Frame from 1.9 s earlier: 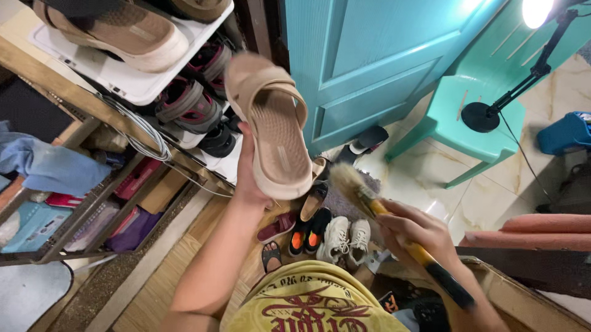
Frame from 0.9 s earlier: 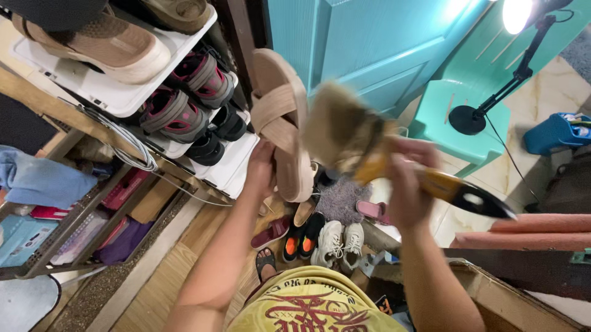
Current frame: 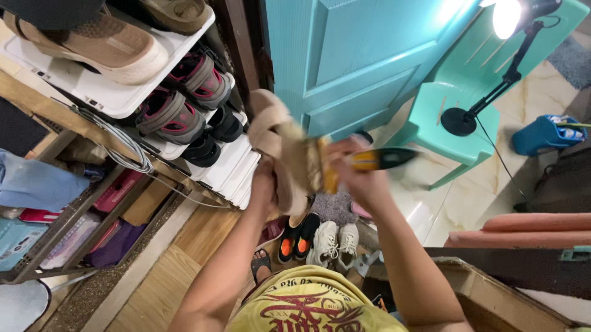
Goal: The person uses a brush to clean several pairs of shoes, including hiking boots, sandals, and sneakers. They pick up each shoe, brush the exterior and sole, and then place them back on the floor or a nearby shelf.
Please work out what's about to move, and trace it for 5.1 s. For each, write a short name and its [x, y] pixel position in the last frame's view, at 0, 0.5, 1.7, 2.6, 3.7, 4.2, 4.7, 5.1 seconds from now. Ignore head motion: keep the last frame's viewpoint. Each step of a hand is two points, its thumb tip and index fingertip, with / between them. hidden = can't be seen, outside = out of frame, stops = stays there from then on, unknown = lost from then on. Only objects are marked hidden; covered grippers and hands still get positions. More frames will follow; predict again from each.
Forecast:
wide paintbrush with yellow and black handle: [337, 163] [324, 143] [332, 160] [307, 153] [296, 158] [363, 131] [364, 128] [356, 133]
beige cross-strap sandal: [275, 148] [271, 162] [265, 158] [275, 186] [272, 188] [270, 176] [266, 160] [261, 152]
left hand: [269, 160]/[278, 160] [258, 161]/[265, 160] [257, 160]/[259, 156] [275, 192]/[263, 168] [268, 190]/[258, 170] [265, 186]/[246, 163] [259, 174]/[249, 153] [255, 155]/[261, 153]
right hand: [342, 166]/[343, 160] [314, 141]/[315, 128] [321, 160]/[322, 150] [315, 159]/[323, 153] [301, 156]/[294, 146] [346, 129]/[351, 111] [357, 134]/[368, 117] [347, 142]/[353, 124]

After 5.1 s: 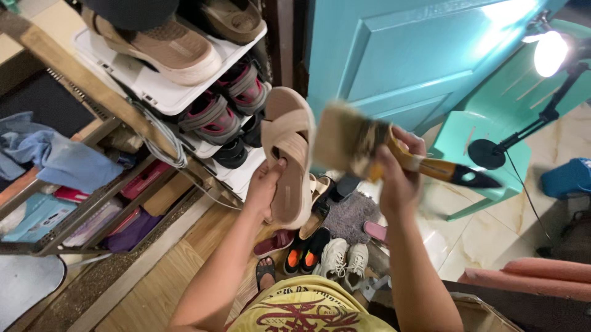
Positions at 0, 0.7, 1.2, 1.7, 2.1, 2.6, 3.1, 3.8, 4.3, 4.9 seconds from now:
wide paintbrush with yellow and black handle: [388, 152] [329, 211] [259, 141] [209, 48] [199, 33] [299, 86] [408, 245] [365, 282] [368, 281] [400, 287]
beige cross-strap sandal: [289, 159] [281, 117] [169, 31] outside outside [163, 56] stops
white lace-up sneaker: [356, 264] [356, 264] [356, 264] [356, 264] [356, 264] [356, 264] [356, 264] [356, 264] [341, 260] [388, 239]
left hand: [281, 161]/[287, 160] [281, 153]/[242, 121] [176, 87]/[136, 51] [187, 61]/[106, 7] [211, 81]/[129, 17] [264, 141]/[237, 98] [347, 234]/[356, 210] [325, 271]/[332, 272] [332, 271]/[333, 270] [363, 242]/[365, 234]
right hand: [378, 160]/[385, 143] [319, 210]/[307, 181] [267, 131]/[232, 97] [227, 51]/[174, 7] [217, 39]/outside [292, 89]/[301, 50] [408, 233]/[419, 228] [365, 275]/[370, 275] [367, 275]/[371, 276] [401, 286]/[405, 283]

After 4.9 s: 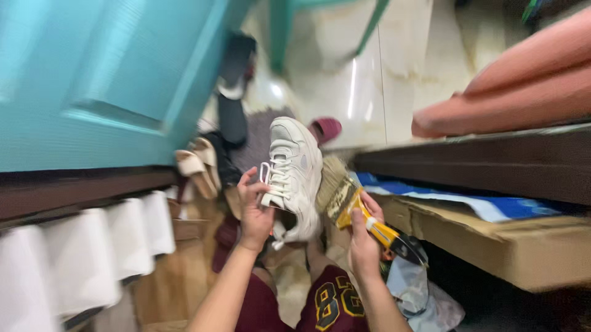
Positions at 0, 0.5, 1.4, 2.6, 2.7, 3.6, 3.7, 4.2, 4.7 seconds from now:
wide paintbrush with yellow and black handle: [360, 212] [339, 315] hidden outside outside outside outside outside outside
white lace-up sneaker: [293, 180] [151, 279] outside outside outside outside outside outside outside
left hand: [276, 201]/[268, 191] [125, 272]/[130, 234] outside outside outside outside outside outside outside/[5, 305]
right hand: [359, 212]/[363, 196] [328, 318]/[323, 281] unknown

